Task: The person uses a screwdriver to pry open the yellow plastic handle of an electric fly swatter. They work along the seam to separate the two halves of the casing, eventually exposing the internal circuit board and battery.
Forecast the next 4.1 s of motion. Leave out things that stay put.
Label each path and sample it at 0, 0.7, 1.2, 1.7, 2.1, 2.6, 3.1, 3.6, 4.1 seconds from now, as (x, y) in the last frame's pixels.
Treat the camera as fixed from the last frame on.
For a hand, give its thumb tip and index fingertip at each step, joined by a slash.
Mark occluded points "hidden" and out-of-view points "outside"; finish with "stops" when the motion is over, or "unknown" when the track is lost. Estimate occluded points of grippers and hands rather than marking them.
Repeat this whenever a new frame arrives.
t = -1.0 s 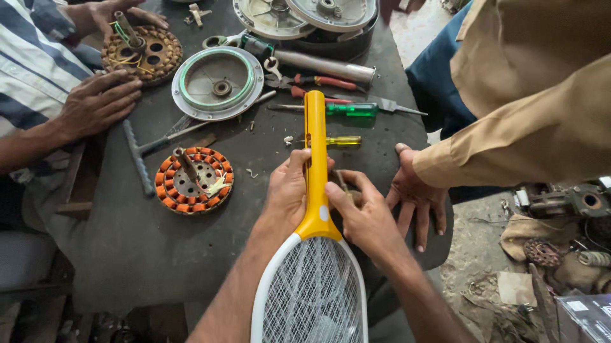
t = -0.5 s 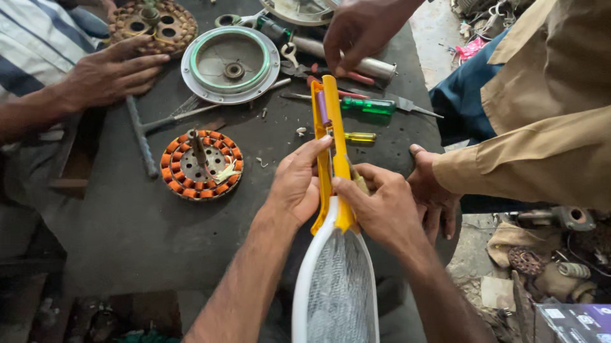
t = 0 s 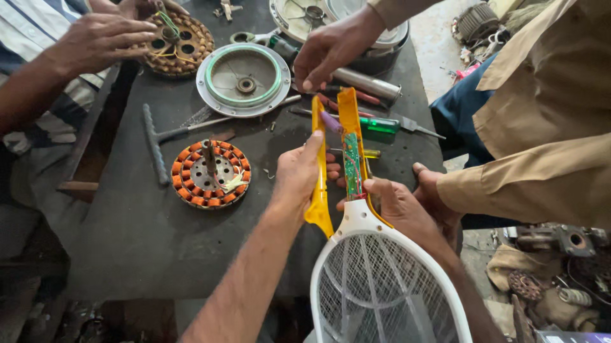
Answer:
electric fly swatter with white mesh head: (366, 240) (353, 251) (351, 248) (351, 247) (348, 245) (348, 250) (345, 248) (350, 234) (359, 224)
yellow handle casing half: (319, 170) (308, 171) (295, 158) (288, 172) stops
small thin yellowish screwdriver: (368, 175) (367, 195) (367, 193) (368, 195) (366, 196) (361, 185) (357, 174) (393, 166) (427, 272)
left hand: (319, 134)/(331, 150) (312, 137)/(319, 159) (308, 151)/(288, 145) (300, 244)/(284, 235) (291, 319)/(299, 310) (287, 326)/(288, 315) (279, 328)/(284, 319) (287, 304)/(291, 299) (300, 291)/(287, 316)
right hand: (368, 182)/(348, 195) (361, 185)/(344, 193) (362, 184)/(340, 188) (360, 184)/(345, 190) (357, 181)/(341, 186) (359, 184)/(345, 196) (354, 180)/(347, 191) (383, 178)/(378, 173) (410, 277)/(405, 262)

